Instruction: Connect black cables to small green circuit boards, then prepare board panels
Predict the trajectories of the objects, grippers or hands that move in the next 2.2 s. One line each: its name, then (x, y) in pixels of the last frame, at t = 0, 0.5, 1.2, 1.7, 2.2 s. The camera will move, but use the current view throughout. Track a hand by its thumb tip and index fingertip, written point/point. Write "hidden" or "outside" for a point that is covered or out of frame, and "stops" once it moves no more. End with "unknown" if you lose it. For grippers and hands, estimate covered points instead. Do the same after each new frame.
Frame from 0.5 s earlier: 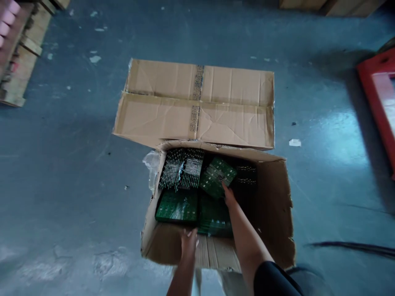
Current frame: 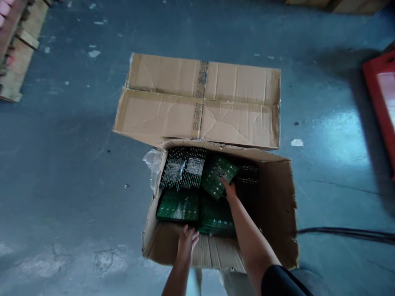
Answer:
plastic-wrapped stack of green circuit board panels: (194, 168) (194, 168) (194, 169) (198, 167) (205, 175)
thin bundle of green circuit board panels: (219, 176) (220, 177) (227, 183) stops
left hand: (192, 229)/(188, 225) (190, 231)/(190, 227) (198, 185)/(183, 181) (193, 192)/(188, 184) unknown
right hand: (224, 178)/(223, 177) (228, 180)/(227, 180) (227, 178)/(234, 175) (188, 170)/(207, 164) (195, 178)/(212, 177)

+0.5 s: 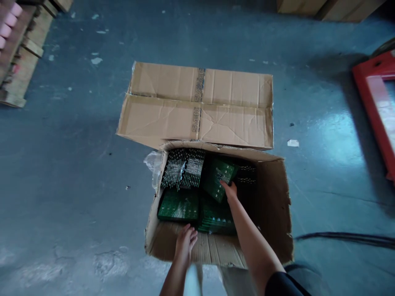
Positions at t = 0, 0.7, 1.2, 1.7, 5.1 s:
plastic-wrapped stack of green circuit board panels: (194, 168) (194, 170) (198, 168) (205, 176) hidden
thin bundle of green circuit board panels: (219, 178) (226, 183) (227, 183) (227, 183) hidden
left hand: (191, 230)/(190, 225) (198, 185)/(184, 182) (194, 192)/(188, 184) unknown
right hand: (227, 180)/(226, 180) (226, 178)/(233, 176) (188, 171)/(206, 165) (195, 178)/(211, 177) unknown

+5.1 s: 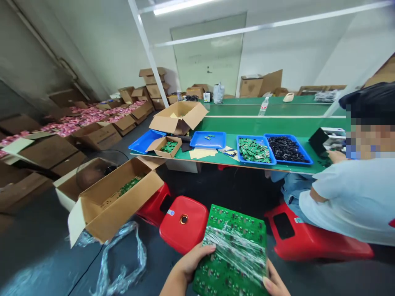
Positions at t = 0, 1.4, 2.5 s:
plastic-wrapped stack of green circuit board panels: (233, 253) (194, 153) (194, 146)
left hand: (215, 247)/(222, 243) (189, 148)/(189, 151) (190, 147)/(191, 146)
right hand: (261, 266)/(251, 246) (200, 155)/(203, 156) (193, 141)/(192, 143)

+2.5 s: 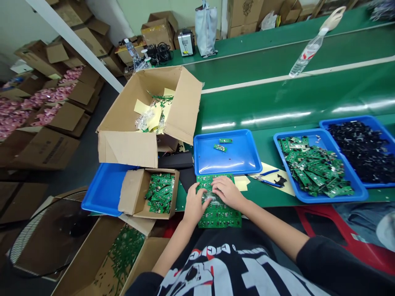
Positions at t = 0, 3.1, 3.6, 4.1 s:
plastic-wrapped stack of green circuit board panels: (218, 201) (242, 185) (239, 189) (218, 179)
left hand: (209, 198)/(208, 193) (212, 181)/(211, 177) (211, 190)/(209, 188) (202, 178)/(207, 169)
right hand: (213, 191)/(213, 193) (254, 227)/(247, 215) unknown

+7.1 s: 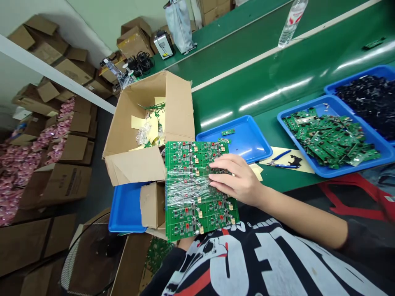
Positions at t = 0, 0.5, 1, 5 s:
plastic-wrapped stack of green circuit board panels: (199, 188) (200, 191) (220, 177) (231, 196)
right hand: (214, 183)/(210, 181) (217, 183)/(214, 188) (231, 165)/(224, 156) (241, 185)/(236, 176)

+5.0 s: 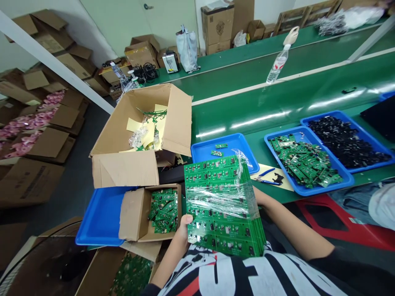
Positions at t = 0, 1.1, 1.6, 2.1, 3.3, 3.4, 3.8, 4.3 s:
plastic-wrapped stack of green circuit board panels: (222, 206) (204, 196) (208, 193) (213, 191) (215, 198) (214, 199) (218, 194) (238, 186)
left hand: (196, 218)/(212, 206) (187, 211)/(192, 208) unknown

